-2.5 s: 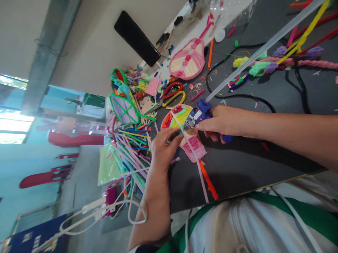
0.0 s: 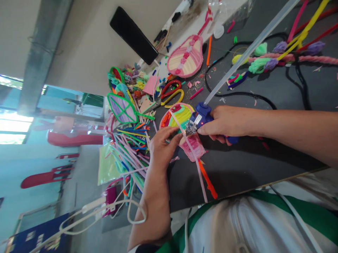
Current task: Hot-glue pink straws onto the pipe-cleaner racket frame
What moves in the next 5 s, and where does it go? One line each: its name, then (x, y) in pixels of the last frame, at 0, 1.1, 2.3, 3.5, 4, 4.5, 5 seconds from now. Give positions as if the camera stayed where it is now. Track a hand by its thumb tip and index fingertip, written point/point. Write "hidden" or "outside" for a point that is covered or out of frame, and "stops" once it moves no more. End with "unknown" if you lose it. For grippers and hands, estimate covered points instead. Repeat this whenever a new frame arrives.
blue hot glue gun: (203, 117) (208, 100) stops
right hand: (201, 133)/(213, 138) (200, 121)/(211, 127) (201, 122)/(210, 128) (201, 122)/(210, 127) stops

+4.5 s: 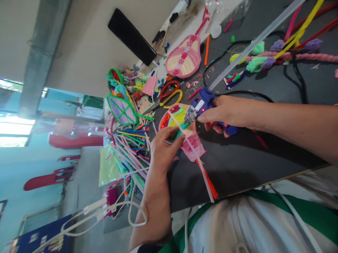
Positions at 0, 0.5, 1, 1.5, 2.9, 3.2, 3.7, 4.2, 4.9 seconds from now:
blue hot glue gun: (205, 101) (205, 102) (205, 103) (205, 103) (206, 106) (205, 110) stops
left hand: (183, 135)/(179, 128) (183, 135)/(179, 128) (183, 135)/(179, 128) (183, 136)/(179, 128) (178, 140)/(179, 138) (185, 158)/(189, 150) (192, 165)/(200, 153) (193, 162)/(197, 154) (195, 163)/(200, 156)
right hand: (198, 122)/(207, 128) (199, 123)/(206, 128) (200, 124)/(207, 128) (201, 123)/(207, 128) (201, 127)/(209, 130) (203, 131)/(212, 133) (203, 129)/(213, 134) (204, 129)/(214, 135) (204, 132)/(213, 137)

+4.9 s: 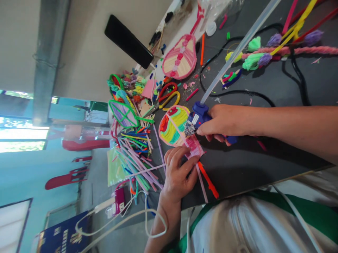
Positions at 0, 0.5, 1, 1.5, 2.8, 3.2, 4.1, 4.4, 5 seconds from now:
long pale pink straw: (192, 153) (190, 154) (182, 155) (189, 155) (192, 153) (192, 153) (192, 153) (192, 153) (190, 154)
left hand: (194, 165)/(198, 158) (190, 164)/(195, 160) (181, 163)/(182, 161) (190, 163)/(191, 158) (186, 152)/(188, 146) (186, 152)/(188, 147) (183, 152)/(186, 147) (183, 152)/(186, 145) (167, 150)/(174, 131)

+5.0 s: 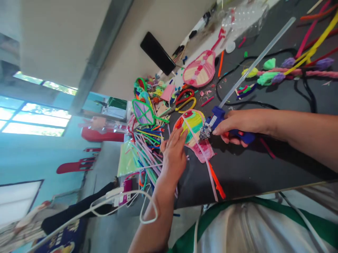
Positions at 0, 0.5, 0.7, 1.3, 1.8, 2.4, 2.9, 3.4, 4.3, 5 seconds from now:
left hand: (180, 148)/(189, 132) (182, 144)/(192, 128) (181, 141)/(189, 125) (178, 135)/(188, 120) (186, 140)/(191, 132) (194, 145)/(198, 140) (195, 145)/(197, 142) (193, 144)/(195, 143) (193, 142)/(195, 138) (194, 143)/(196, 139)
right hand: (215, 133)/(225, 142) (213, 134)/(224, 143) (213, 135)/(224, 143) (214, 134)/(224, 143) (213, 135)/(225, 143) (213, 135)/(222, 142) (209, 135)/(220, 141) (210, 134)/(219, 141) (211, 137)/(223, 144) (214, 140)/(226, 145)

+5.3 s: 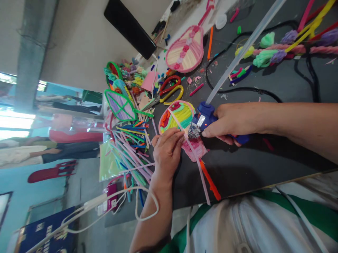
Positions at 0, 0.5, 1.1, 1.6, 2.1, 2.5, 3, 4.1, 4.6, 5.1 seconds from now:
blue hot glue gun: (206, 116) (206, 119) (206, 111) (205, 110) (205, 112) (206, 116) (206, 117) (214, 89) stops
left hand: (183, 138)/(185, 133) (183, 139)/(184, 133) (182, 139)/(184, 133) (182, 139)/(184, 132) (182, 139)/(184, 133) (182, 139)/(185, 133) (182, 139)/(185, 133) (190, 143)/(185, 133) (189, 143)/(185, 139) (186, 143)/(188, 140)
right hand: (204, 137)/(222, 140) (205, 140)/(224, 142) (202, 133)/(216, 138) (199, 131)/(211, 136) (203, 132)/(215, 139) (205, 136)/(220, 142) (207, 138)/(223, 142) (206, 111)/(218, 123) (205, 109)/(216, 119) (205, 110)/(216, 121)

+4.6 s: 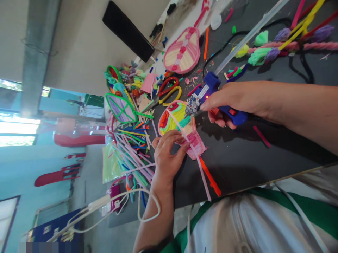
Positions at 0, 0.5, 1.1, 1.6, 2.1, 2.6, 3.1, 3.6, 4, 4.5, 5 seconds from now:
blue hot glue gun: (209, 87) (209, 88) (209, 91) (208, 93) (207, 96) (206, 106) (208, 116) (208, 117) (207, 118) (206, 119) (206, 121)
left hand: (188, 142)/(184, 139) (185, 143)/(187, 139) (187, 145)/(189, 141) (188, 148)/(192, 145) (191, 168)/(198, 158) (196, 168)/(203, 160) (194, 168)/(200, 161) (193, 167)/(197, 162) (192, 167)/(196, 162) (191, 167)/(194, 162) (189, 166)/(192, 161)
right hand: (202, 108)/(212, 118) (202, 110)/(212, 119) (202, 112)/(211, 122) (201, 114)/(212, 124) (199, 114)/(212, 124) (204, 128)/(217, 134) (209, 137)/(224, 141) (208, 138)/(225, 143) (206, 139)/(224, 142) (205, 140)/(224, 140) (207, 142)/(223, 143)

